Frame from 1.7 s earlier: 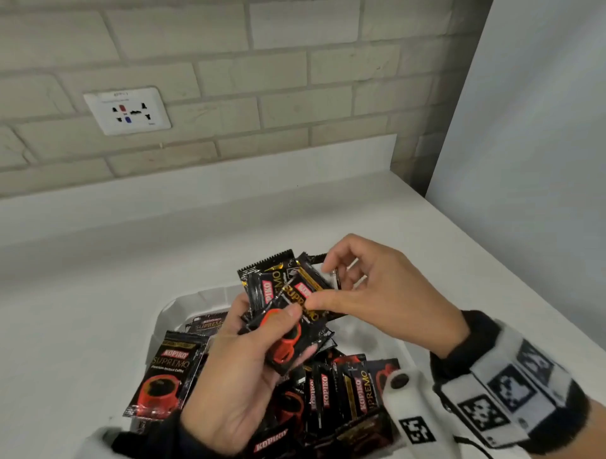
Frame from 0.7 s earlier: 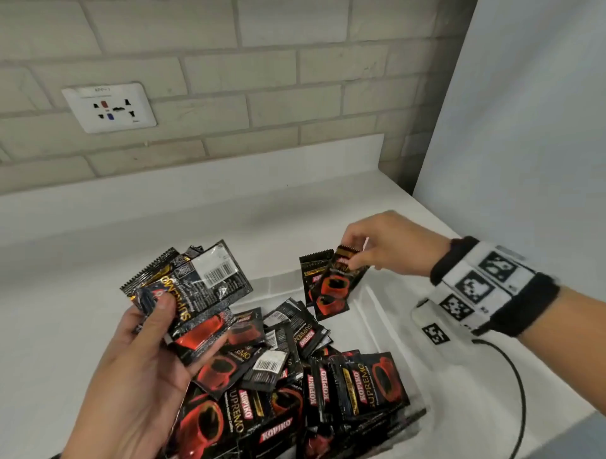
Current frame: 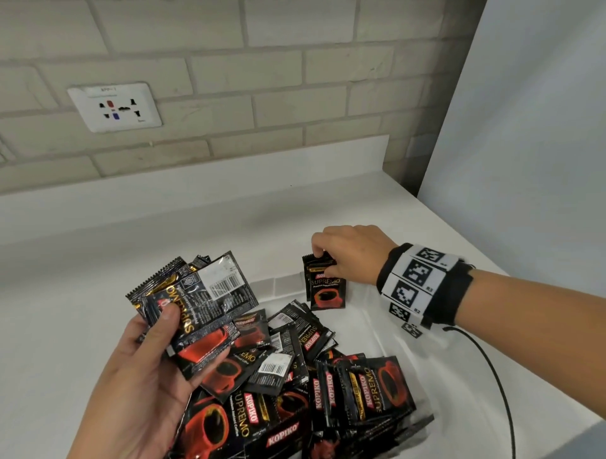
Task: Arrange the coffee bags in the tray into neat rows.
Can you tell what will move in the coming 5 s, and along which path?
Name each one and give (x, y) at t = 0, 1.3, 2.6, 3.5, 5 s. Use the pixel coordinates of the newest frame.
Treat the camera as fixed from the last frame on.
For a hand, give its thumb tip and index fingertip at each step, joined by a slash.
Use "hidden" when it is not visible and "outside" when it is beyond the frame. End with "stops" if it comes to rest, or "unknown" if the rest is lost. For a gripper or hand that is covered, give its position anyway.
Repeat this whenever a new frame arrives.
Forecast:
bunch of black coffee sachets: (194, 305) (260, 290) (260, 300) (246, 322) (245, 319)
black Kopiko coffee sachet: (210, 295) (282, 281) (288, 371) (361, 384) (331, 290)
black Kopiko coffee sachet: hidden hidden (256, 300) (240, 326) (239, 326)
left hand: (174, 308)/(181, 316) (264, 296)/(271, 278) (281, 311)/(269, 283) (253, 319)/(247, 299) (252, 321)/(246, 298)
right hand: (320, 263)/(314, 248) (304, 325)/(286, 318) (279, 265)/(284, 265) (360, 419)/(314, 357) (329, 271)/(323, 271)

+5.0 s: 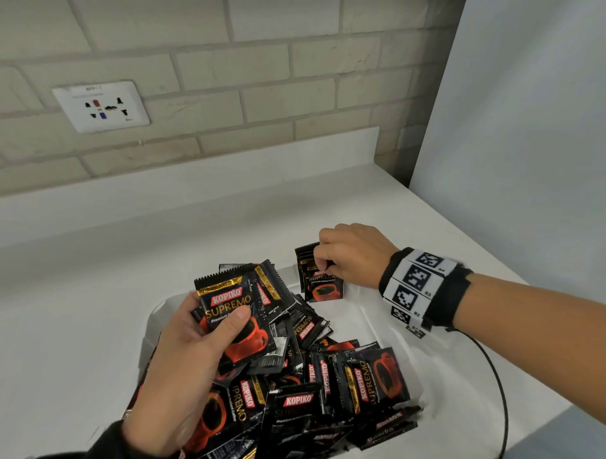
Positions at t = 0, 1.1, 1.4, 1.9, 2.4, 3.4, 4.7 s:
bunch of black coffee sachets: (239, 310) (269, 301) (266, 302) (233, 285) (236, 286) (244, 282) (249, 293)
black Kopiko coffee sachet: (233, 317) (296, 307) (306, 279) (326, 281) (330, 284) (324, 286) hidden
black Kopiko coffee sachet: hidden hidden (267, 308) (244, 285) (248, 288) (271, 287) (324, 284)
left hand: (245, 312)/(239, 289) (292, 312)/(284, 286) (260, 302)/(276, 296) (214, 292)/(224, 290) (220, 297)/(225, 287) (242, 297)/(244, 285) (234, 292)/(243, 288)
right hand: (322, 262)/(316, 262) (291, 290)/(294, 264) (307, 264)/(313, 255) (323, 272)/(329, 261) (319, 270)/(327, 247) (304, 250)/(310, 240) (314, 264)/(318, 255)

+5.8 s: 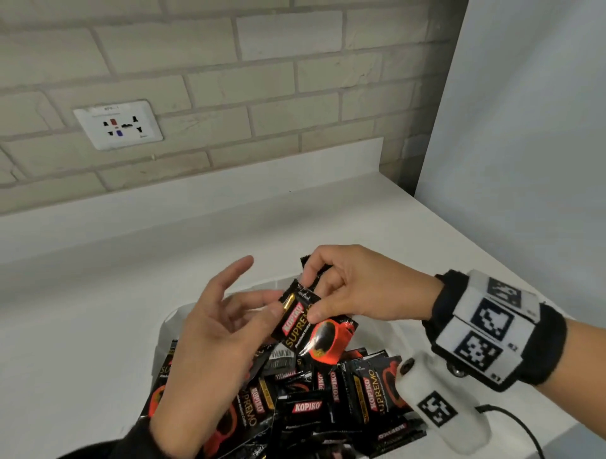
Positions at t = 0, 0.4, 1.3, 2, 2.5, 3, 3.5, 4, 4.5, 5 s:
bunch of black coffee sachets: (312, 326) (322, 327) (332, 296) (341, 312) (341, 296) stops
second bunch of black coffee sachets: hidden hidden (292, 336) (292, 336) (300, 335) (294, 339) (292, 335) (277, 331) (238, 264) (279, 270)
left hand: (281, 306)/(258, 253) (313, 325)/(291, 271) (264, 322)/(260, 294) (280, 329)/(295, 318) (301, 339)/(299, 291) (304, 346)/(294, 301) (300, 358)/(297, 332) (274, 342)/(277, 327) (251, 263)/(243, 260) (288, 267)/(287, 258)
right hand: (302, 317)/(298, 285) (307, 312)/(293, 300) (330, 274)/(332, 271) (323, 303)/(329, 298) (320, 378)/(317, 361) (311, 365)/(320, 364) (315, 323)/(326, 333) (333, 272)/(320, 308) (326, 224)/(304, 232) (274, 282)/(276, 220)

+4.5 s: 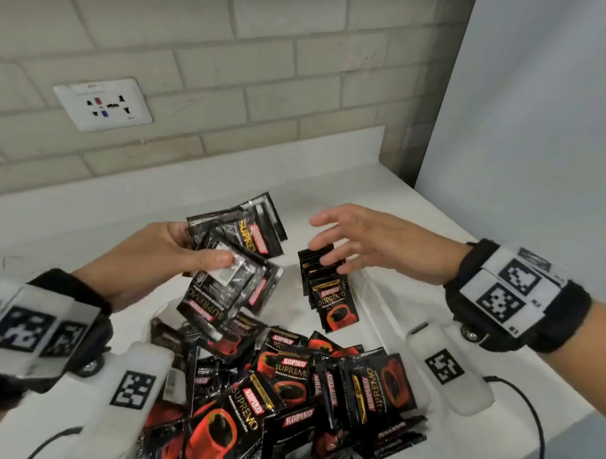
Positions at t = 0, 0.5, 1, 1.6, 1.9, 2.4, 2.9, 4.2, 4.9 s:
second bunch of black coffee sachets: (232, 260) (277, 267) (282, 295) (283, 303) (288, 302) (306, 324) (270, 322) (270, 335) (217, 298)
black Kopiko coffee sachet: hidden (285, 300) (309, 305) (316, 307) (323, 304) (339, 302) (268, 335) (361, 328) (330, 283)
black Kopiko coffee sachet: hidden hidden hidden hidden hidden hidden hidden (290, 342) (240, 307)
left hand: (246, 259)/(238, 254) (286, 263)/(285, 252) (275, 303)/(272, 261) (284, 310)/(287, 285) (276, 302)/(291, 285) (339, 374)/(330, 296) (288, 328)/(311, 302) (290, 314)/(319, 325) (263, 307)/(271, 293)
right hand: (329, 219)/(303, 226) (271, 279)/(273, 212) (277, 284)/(287, 232) (300, 306)/(309, 270) (314, 289)/(310, 270) (334, 278)/(331, 286) (298, 337)/(307, 246) (393, 297)/(372, 301) (339, 264)/(338, 250)

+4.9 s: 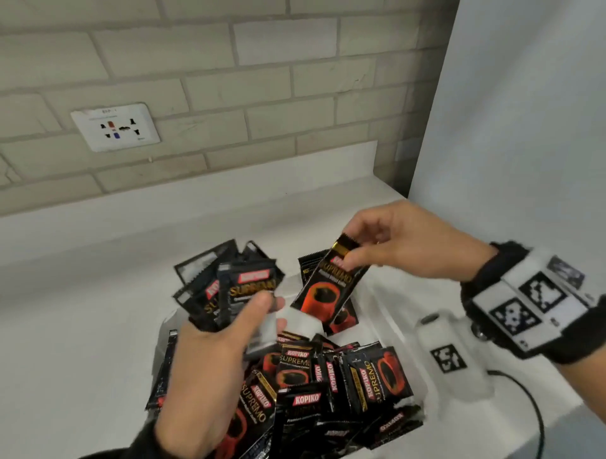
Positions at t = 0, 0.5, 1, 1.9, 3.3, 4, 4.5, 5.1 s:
second bunch of black coffee sachets: (230, 292) (179, 297) (190, 298) (257, 298) (223, 312) (223, 318) (241, 315) (232, 298)
black Kopiko coffee sachet: (329, 279) (342, 310) (327, 298) (335, 302) (335, 302) hidden hidden hidden
black Kopiko coffee sachet: (249, 303) (200, 310) (210, 314) (296, 323) (343, 291) (335, 303) (333, 303) hidden
black Kopiko coffee sachet: hidden hidden hidden hidden (221, 317) (224, 325) (242, 321) (330, 268)
black Kopiko coffee sachet: hidden hidden hidden hidden (254, 292) (256, 297) (271, 293) (245, 301)
left hand: (270, 302)/(276, 290) (214, 301)/(221, 283) (236, 295)/(227, 280) (293, 318)/(293, 296) (236, 312)/(242, 293) (240, 318)/(245, 298) (243, 306)/(248, 299) (248, 295)/(245, 274)
right hand: (337, 264)/(336, 251) (336, 306)/(328, 296) (319, 290)/(313, 274) (296, 298)/(294, 274) (347, 276)/(346, 278) (317, 287)/(330, 277) (308, 274)/(319, 266) (321, 283)/(321, 255)

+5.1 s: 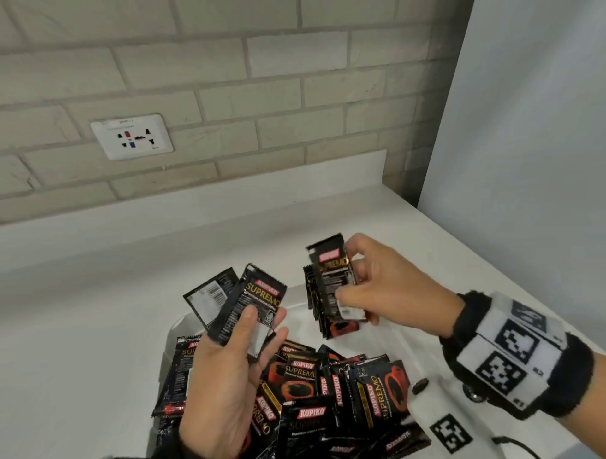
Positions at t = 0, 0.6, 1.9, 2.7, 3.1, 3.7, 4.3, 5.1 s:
second bunch of black coffee sachets: (239, 308) (266, 308) (236, 319) (238, 324) (218, 323) (213, 327) (233, 332) (298, 320)
black Kopiko coffee sachet: (336, 279) (302, 320) (344, 319) (346, 323) (346, 323) hidden hidden hidden
black Kopiko coffee sachet: (251, 310) (259, 322) (248, 324) (299, 297) (345, 274) (340, 319) (348, 323) hidden
left hand: (254, 306)/(252, 284) (304, 331)/(301, 310) (242, 313)/(242, 305) (279, 322)/(289, 329) (225, 303)/(252, 309) (226, 308)/(246, 307) (230, 315)/(257, 312) (282, 325)/(263, 277)
right hand: (327, 295)/(327, 266) (321, 270)/(314, 255) (348, 296)/(350, 284) (317, 274)/(301, 274) (353, 267)/(356, 255) (339, 295)/(337, 293) (342, 304)/(328, 269) (316, 327)/(295, 288)

